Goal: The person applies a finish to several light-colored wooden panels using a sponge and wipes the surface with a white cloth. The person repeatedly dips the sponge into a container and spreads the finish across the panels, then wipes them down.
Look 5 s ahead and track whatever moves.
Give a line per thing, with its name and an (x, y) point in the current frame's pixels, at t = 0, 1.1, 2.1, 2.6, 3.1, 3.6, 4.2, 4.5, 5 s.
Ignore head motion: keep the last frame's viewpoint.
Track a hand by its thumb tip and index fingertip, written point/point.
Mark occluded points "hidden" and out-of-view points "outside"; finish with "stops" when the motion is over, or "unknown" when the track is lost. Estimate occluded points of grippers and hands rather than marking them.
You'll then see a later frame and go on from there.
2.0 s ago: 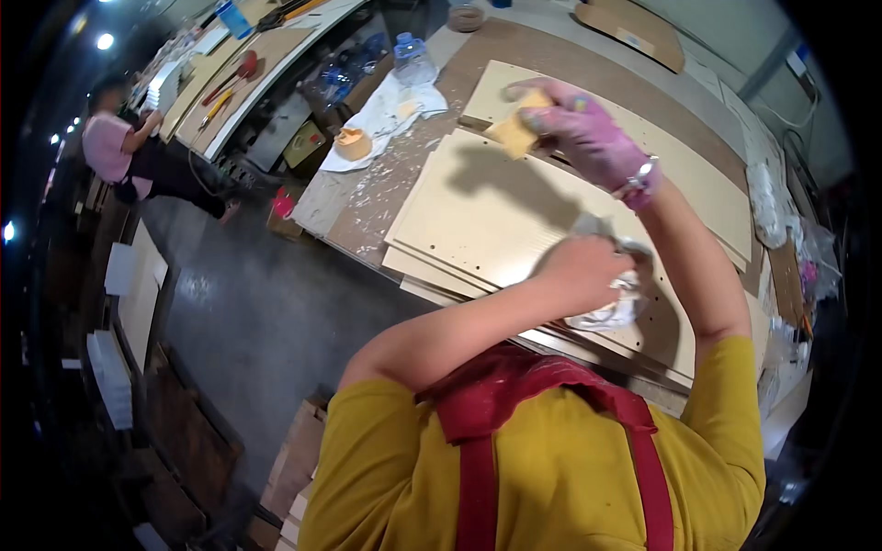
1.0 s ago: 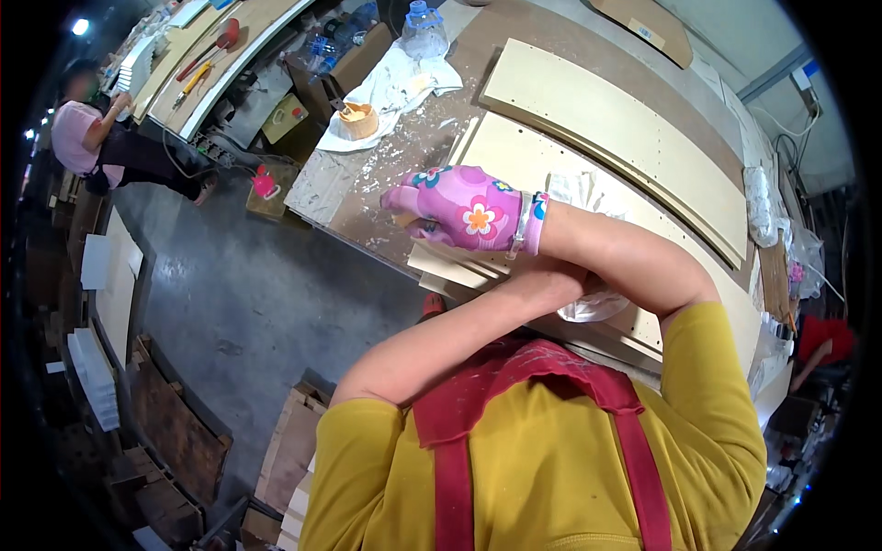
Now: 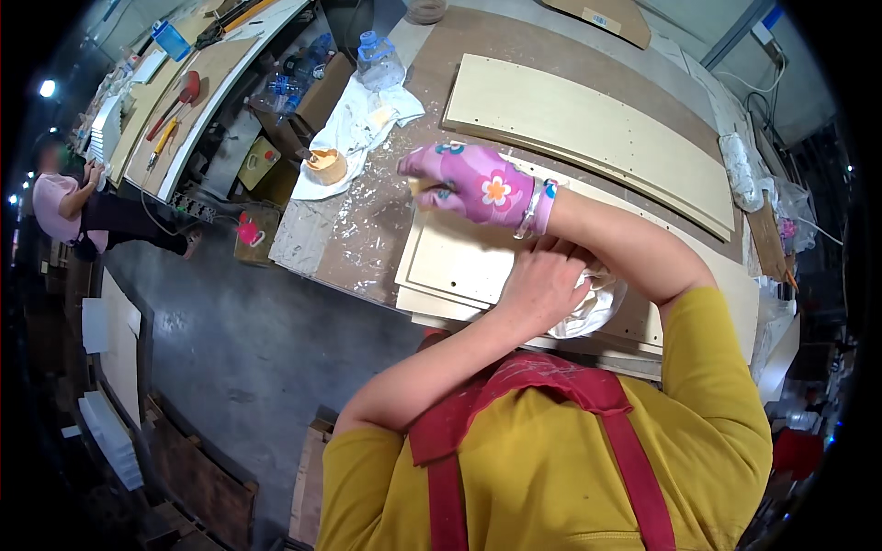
yellow-orange sponge: (418, 186) (408, 188) (437, 148) (503, 105) (516, 124) (460, 134) (429, 129) (502, 104) (561, 125)
crumpled white cloth: (586, 299) (589, 301) (580, 290) (453, 246) (358, 163) (544, 266) (544, 270) (550, 276) (456, 157)
left hand: (579, 286)/(577, 260) (575, 287)/(575, 260) (580, 286)/(579, 256) (442, 246)/(425, 198) (338, 144)/(346, 136) (544, 275)/(552, 235) (543, 277)/(551, 233) (538, 271)/(539, 231) (444, 140)/(445, 107)
right hand: (426, 196)/(404, 173) (413, 202)/(402, 173) (434, 149)/(433, 116) (509, 90)/(509, 83) (528, 110)/(526, 109) (456, 139)/(448, 113) (442, 138)/(427, 120) (505, 92)/(503, 87) (575, 119)/(563, 112)

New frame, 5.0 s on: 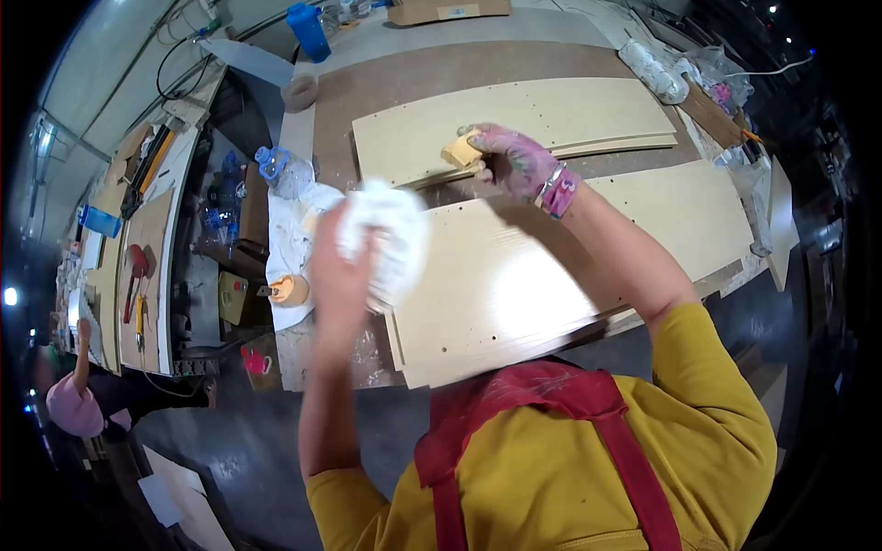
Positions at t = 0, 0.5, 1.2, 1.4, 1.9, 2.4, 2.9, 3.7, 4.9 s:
yellow-orange sponge: (463, 150) (367, 194) (489, 167) (536, 160) (626, 151) (682, 149) (724, 149) (720, 161) (759, 256)
crumpled white cloth: (386, 241) (502, 301) (499, 297) (488, 294) (553, 258) (525, 253) (583, 231) (659, 190) (661, 186)
light wooden panel with drilled holes: (579, 269) (579, 269) (579, 269) (579, 269) (579, 269) (579, 269) (579, 269) (602, 239) (602, 230)
left hand: (367, 232)/(352, 201) (506, 302)/(506, 265) (496, 297)/(499, 264) (487, 294)/(486, 261) (550, 252)/(543, 224) (522, 241)/(505, 215) (581, 223)/(571, 197) (656, 185)/(658, 166) (664, 177)/(660, 157)
right hand: (472, 137)/(459, 136) (367, 205)/(356, 183) (489, 178)/(484, 161) (531, 167)/(525, 155) (604, 161)/(599, 153) (685, 150)/(683, 145) (725, 145)/(722, 134) (721, 159)/(719, 144) (758, 255)/(764, 247)

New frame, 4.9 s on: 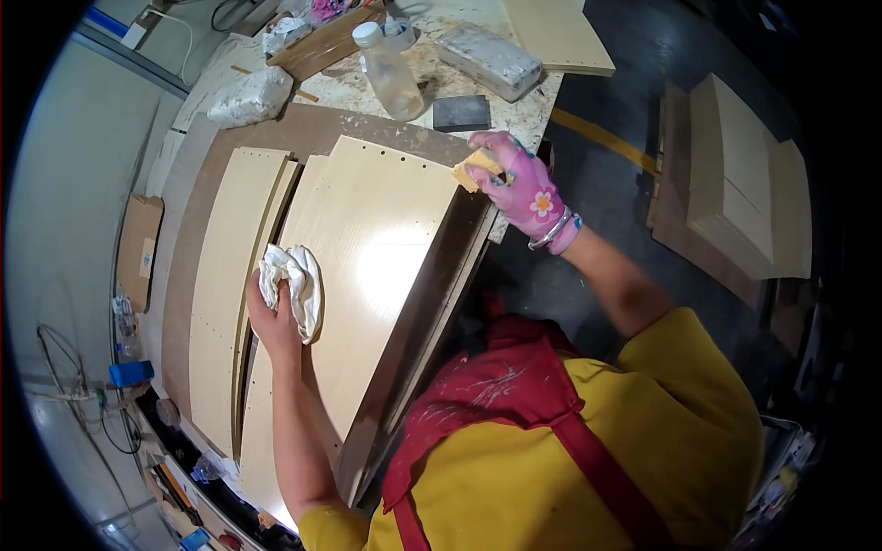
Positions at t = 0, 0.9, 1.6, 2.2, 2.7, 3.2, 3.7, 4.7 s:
yellow-orange sponge: (475, 169) (421, 294) (377, 387) (394, 338) (395, 348) (389, 351) (395, 339) (330, 490)
crumpled white cloth: (292, 287) (260, 453) (257, 445) (256, 461) (256, 461) (257, 460) (256, 461) (262, 446)
light wooden panel with drilled holes: (345, 310) (331, 316) (330, 321) (333, 302) (337, 303) (338, 302) (335, 299) (349, 273)
left hand: (281, 283)/(264, 269) (251, 452)/(237, 439) (248, 446)/(233, 435) (248, 461)/(234, 449) (249, 461)/(235, 449) (249, 460)/(234, 450) (248, 461)/(233, 450) (255, 447)/(235, 432)
right hand: (470, 171)/(473, 142) (413, 304)/(419, 272) (375, 394)/(369, 377) (392, 339)/(399, 312) (392, 352)/(389, 330) (386, 355)/(382, 334) (392, 341)/(394, 315) (325, 494)/(325, 479)

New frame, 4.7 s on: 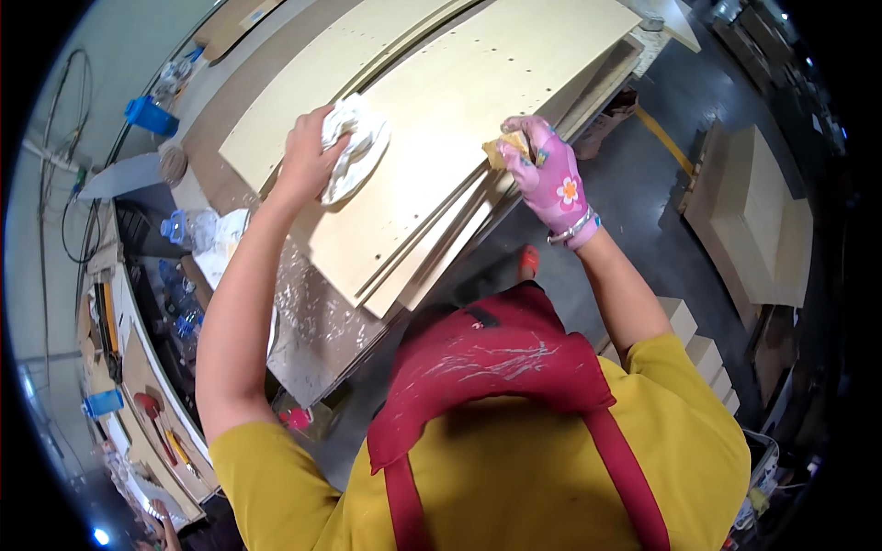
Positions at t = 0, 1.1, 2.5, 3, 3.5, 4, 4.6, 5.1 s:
yellow-orange sponge: (504, 150) (545, 26) (545, 33) (551, 31) (667, 79) (681, 93) (697, 90) outside
crumpled white cloth: (353, 143) (357, 294) (298, 178) (493, 13) outside (605, 7) (635, 9) (560, 64)
light wooden panel with drilled holes: (469, 96) (472, 124) (472, 124) (472, 124) (472, 124) (476, 103) (478, 84) (490, 85)
left hand: (344, 138)/(331, 108) (342, 301)/(320, 274) (288, 195)/(277, 180) (488, 19)/(479, 12) outside (617, 18)/(607, 7) (644, 12)/(634, 4) (553, 62)/(542, 52)
right hand: (504, 144)/(509, 128) (553, 13)/(543, 14) (553, 21)/(543, 21) (556, 22)/(542, 20) (680, 81)/(672, 75) (694, 96)/(687, 90) (708, 89)/(700, 84) outside

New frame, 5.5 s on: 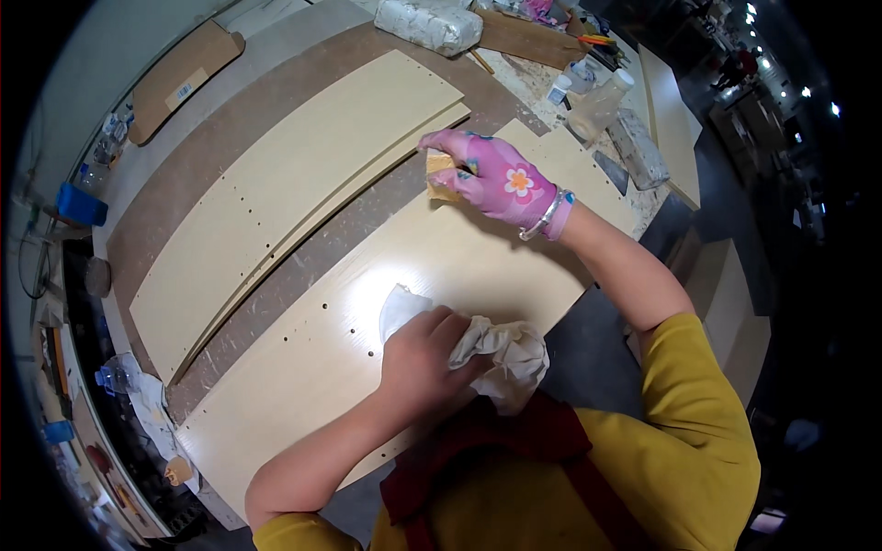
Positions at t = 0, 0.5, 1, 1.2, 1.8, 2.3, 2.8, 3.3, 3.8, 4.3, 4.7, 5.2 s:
yellow-orange sponge: (441, 175) (436, 194) (499, 145) (552, 121) (540, 111) (371, 206) (237, 332) (222, 349) (269, 280) (314, 273) (299, 287) (410, 202)
crumpled white cloth: (482, 351) (481, 350) (483, 355) (483, 354) (476, 349) (472, 367) (432, 393) (434, 396) (436, 399) (438, 399) (432, 401) (428, 399)
left hand: (486, 358)/(469, 328) (476, 348)/(472, 331) (473, 353)/(468, 335) (473, 350)/(470, 333) (464, 356)/(459, 328) (461, 367)/(460, 326) (425, 397)/(415, 366) (432, 393)/(418, 361) (428, 395)/(417, 367) (426, 396)/(412, 365) (413, 398)/(404, 372) (406, 398)/(401, 371)
right hand: (438, 174)/(428, 145) (436, 194)/(423, 166) (494, 149)/(489, 123) (545, 121)/(539, 99) (541, 100)/(538, 89) (363, 202)/(350, 176) (238, 347)/(221, 310) (219, 369)/(222, 338) (259, 302)/(257, 264) (309, 291)/(301, 250) (303, 310)/(288, 271) (402, 218)/(398, 182)

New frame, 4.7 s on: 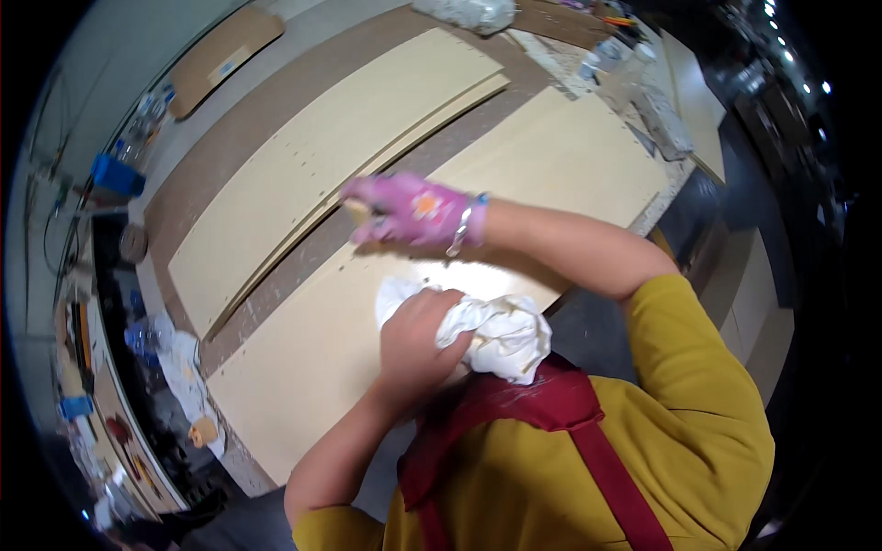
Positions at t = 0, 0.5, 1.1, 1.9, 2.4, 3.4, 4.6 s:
yellow-orange sponge: (361, 216) (465, 145) (538, 98) (551, 92) (519, 104) hidden (623, 156)
crumpled white cloth: (485, 331) (481, 330) (471, 330) (460, 332) (466, 330) (467, 328) (379, 54)
left hand: (466, 329)/(458, 300) (459, 329)/(455, 301) (441, 331)/(439, 306) (431, 335)/(428, 306) (439, 336)/(431, 307) (436, 327)/(434, 305) (354, 26)/(371, 34)
right hand: (364, 237)/(351, 202) (460, 156)/(453, 129) (527, 99)/(524, 89) (546, 96)/(540, 79) (524, 116)/(507, 95) (571, 78)/(563, 66) (626, 147)/(617, 125)

